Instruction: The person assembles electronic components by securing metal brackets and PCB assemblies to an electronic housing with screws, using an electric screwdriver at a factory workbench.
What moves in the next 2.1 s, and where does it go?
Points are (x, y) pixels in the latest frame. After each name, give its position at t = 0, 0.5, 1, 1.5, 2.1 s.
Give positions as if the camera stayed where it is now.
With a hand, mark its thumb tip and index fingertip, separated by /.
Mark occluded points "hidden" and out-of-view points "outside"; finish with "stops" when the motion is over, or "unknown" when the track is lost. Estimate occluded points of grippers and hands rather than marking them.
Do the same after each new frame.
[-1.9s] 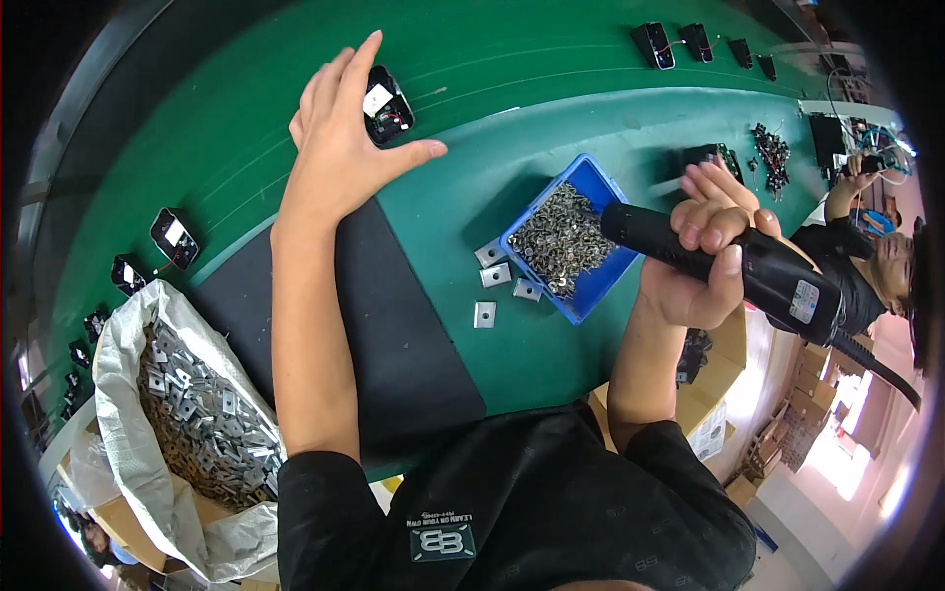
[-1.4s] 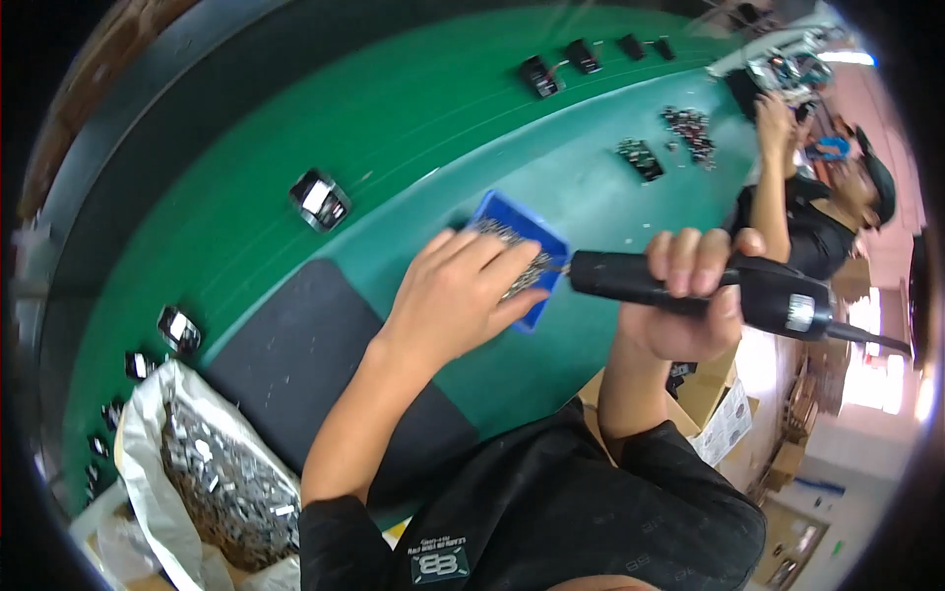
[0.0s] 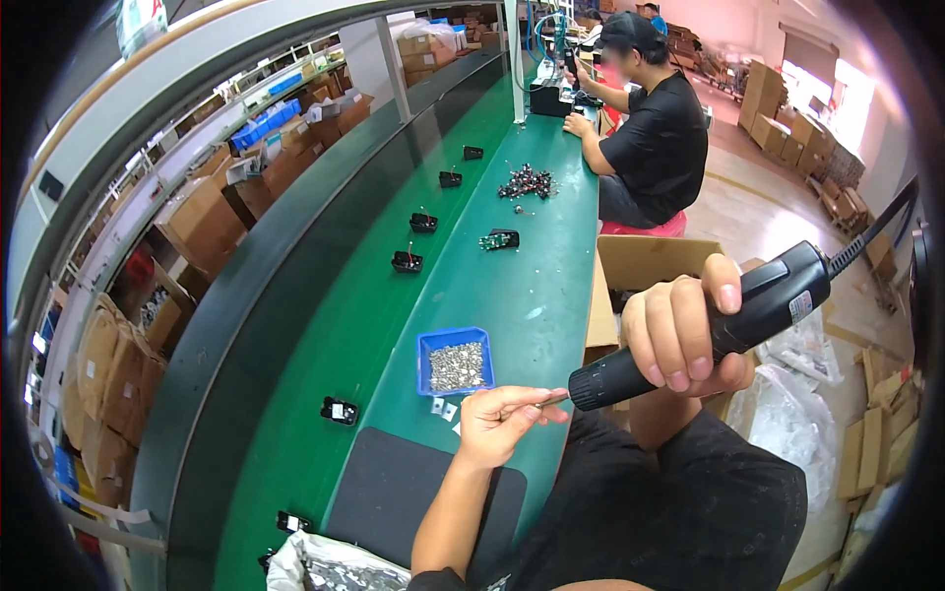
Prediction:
black electric screwdriver: (701, 325) (741, 342) (666, 313) (537, 275) (456, 245)
small silver screw: hidden hidden hidden (470, 372) (414, 385)
left hand: (532, 410)/(543, 394) (581, 421)/(603, 401) (525, 402)/(539, 378) (460, 388)/(462, 358) (412, 386)/(409, 379)
right hand: (729, 377)/(731, 299) (773, 381)/(777, 310) (739, 320)/(733, 242) (587, 277)/(566, 221) (493, 279)/(463, 233)

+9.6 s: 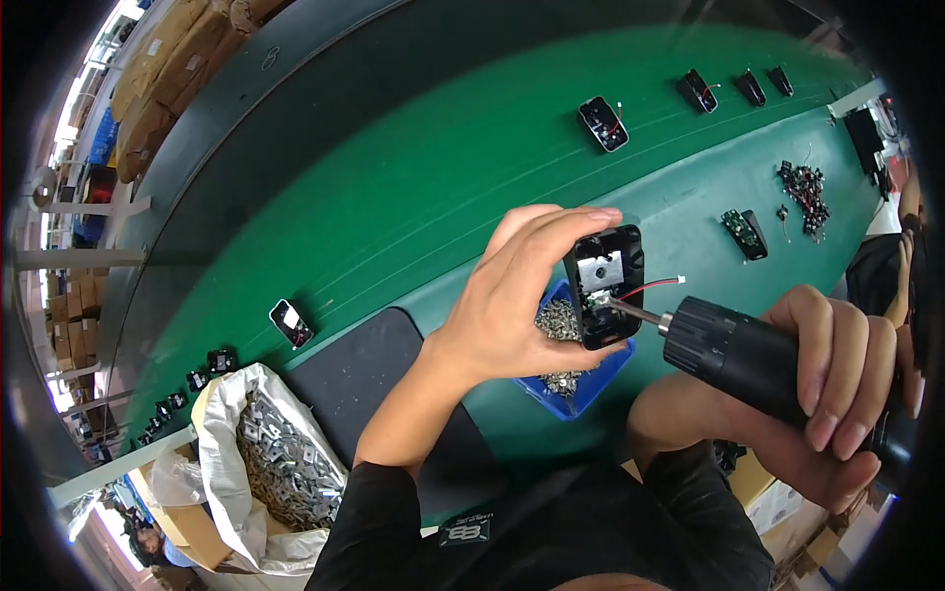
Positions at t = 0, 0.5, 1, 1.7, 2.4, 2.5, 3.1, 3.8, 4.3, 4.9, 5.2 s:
black electric screwdriver: (783, 377) (785, 373) (775, 374) (812, 408) (821, 406) (825, 413) (809, 444) outside outside outside outside
black electronic housing: (607, 287) (613, 297) (608, 307) (505, 199) (411, 234) stops
square metal bracket: (600, 272) (606, 283) (605, 294) (500, 194) (408, 229) stops
left hand: (607, 334)/(615, 216) (607, 334)/(623, 226) (605, 338)/(627, 245) (522, 239)/(490, 160) (573, 329)/(563, 301) (609, 385)/(604, 364) (599, 339)/(601, 333) (585, 347)/(595, 339) (482, 421)/(505, 410) (467, 415)/(478, 393) (479, 420)/(472, 403)

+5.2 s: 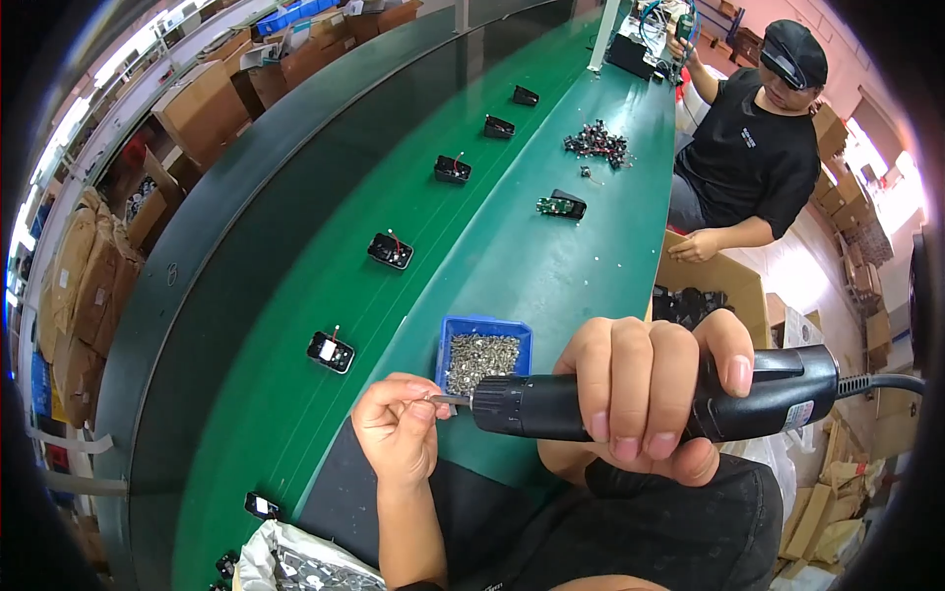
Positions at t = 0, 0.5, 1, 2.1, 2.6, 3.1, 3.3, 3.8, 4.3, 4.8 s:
black electric screwdriver: (657, 399) (651, 379) (651, 405) (655, 397) (626, 318) (632, 283) (641, 278) (615, 272) (604, 276) (604, 278)
square metal bracket: hidden hidden hidden hidden (438, 410) (449, 415) (468, 413) (457, 422) (376, 357) (361, 294)
small silver screw: (430, 397) (435, 401) (450, 416) (468, 407) (466, 357) (506, 329) (524, 314) (507, 305) (510, 312) (515, 314)
left hand: (425, 404)/(414, 394) (430, 406)/(419, 394) (445, 419)/(437, 405) (463, 419)/(459, 401) (400, 387)/(386, 371) (450, 427)/(443, 417) (471, 426)/(462, 421) (463, 433)/(448, 425) (379, 365)/(371, 369) (360, 301)/(351, 301)
right hand: (692, 464)/(747, 373) (694, 448)/(740, 351) (726, 464)/(768, 378) (757, 444)/(778, 375) (741, 322)/(718, 312) (671, 285)/(661, 219) (672, 282)/(668, 219) (637, 277)/(641, 222) (630, 288)/(629, 232) (629, 286)/(633, 233)

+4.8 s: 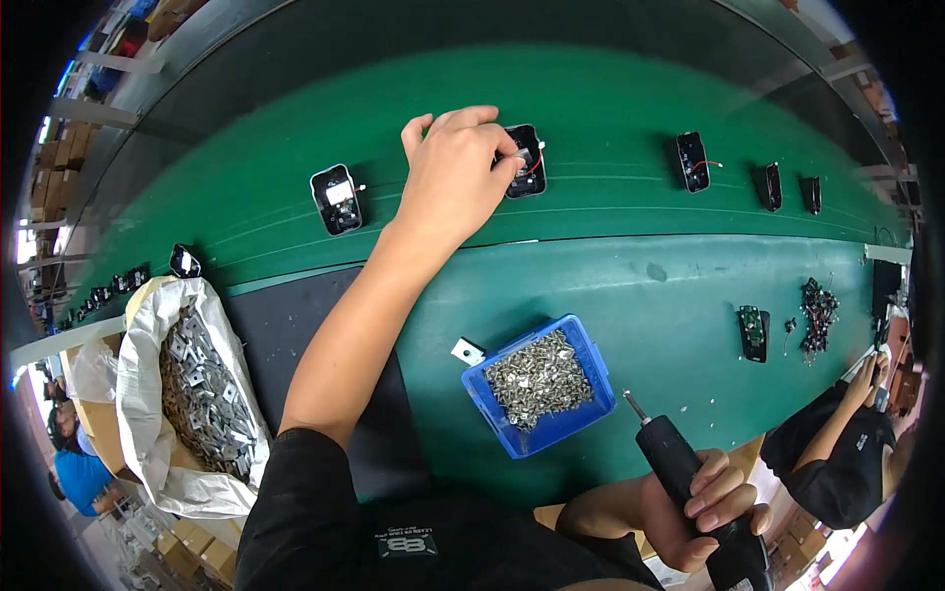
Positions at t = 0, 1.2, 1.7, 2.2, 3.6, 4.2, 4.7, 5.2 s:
black electric screwdriver: (706, 502) outside outside outside outside stops
black electronic housing: (521, 161) (554, 398) (548, 443) (550, 454) (409, 203) (370, 224) stops
square metal bracket: (523, 157) (549, 384) (547, 432) (550, 441) (412, 192) (371, 216) stops
small silver screw: (626, 394) (568, 444) (553, 440) (558, 453) hidden hidden hidden hidden
left hand: (513, 157)/(503, 145) (529, 421)/(579, 337) (525, 453)/(583, 396) (528, 461)/(587, 410) (415, 231)/(402, 154) (525, 426)/(531, 417) (538, 393)/(542, 393) (547, 406)/(562, 394)

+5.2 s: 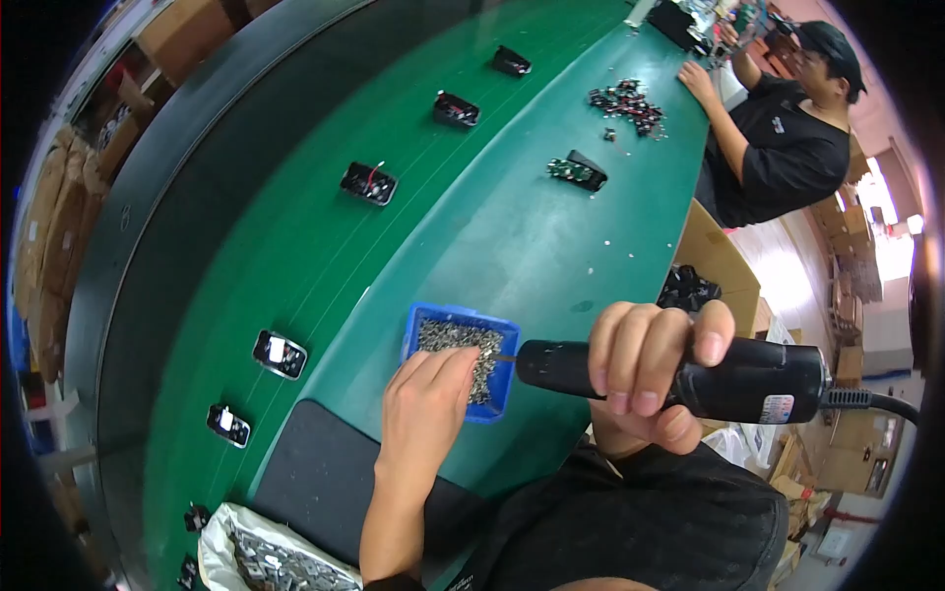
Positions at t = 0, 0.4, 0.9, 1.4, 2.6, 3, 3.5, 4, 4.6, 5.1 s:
black electric screwdriver: (672, 375) (644, 398) (635, 417) (638, 403) (631, 327) (647, 302) (653, 291) (650, 312) (637, 381) (606, 377)
black electronic housing: (369, 183) (369, 183) (369, 183) (369, 183) (369, 183) (369, 183) (349, 211) (328, 228) (424, 376) (442, 383)
square metal bracket: (389, 397) (389, 397) (389, 397) (389, 397) (353, 282) (351, 210) (342, 218) (334, 223) (431, 359) hidden
small silver screw: hidden (477, 364) (476, 402) (491, 405) (486, 356) (503, 323) (508, 301) (499, 342) (464, 370) hidden
left hand: (476, 369)/(474, 352) (470, 384)/(466, 371) (477, 414)/(459, 402) (486, 417)/(471, 405) (352, 294)/(344, 292) (347, 218)/(338, 215) (337, 226)/(318, 209) (371, 243)/(318, 208) (464, 390)/(427, 319) (470, 398)/(445, 330)
right hand: (666, 431)/(716, 347) (676, 450)/(723, 368) (712, 498)/(759, 424) (711, 478)/(753, 396) (674, 366)/(694, 275) (674, 347)/(703, 260) (664, 346)/(697, 265) (691, 350)/(713, 266) (727, 445)/(764, 359) (691, 433)/(726, 342)

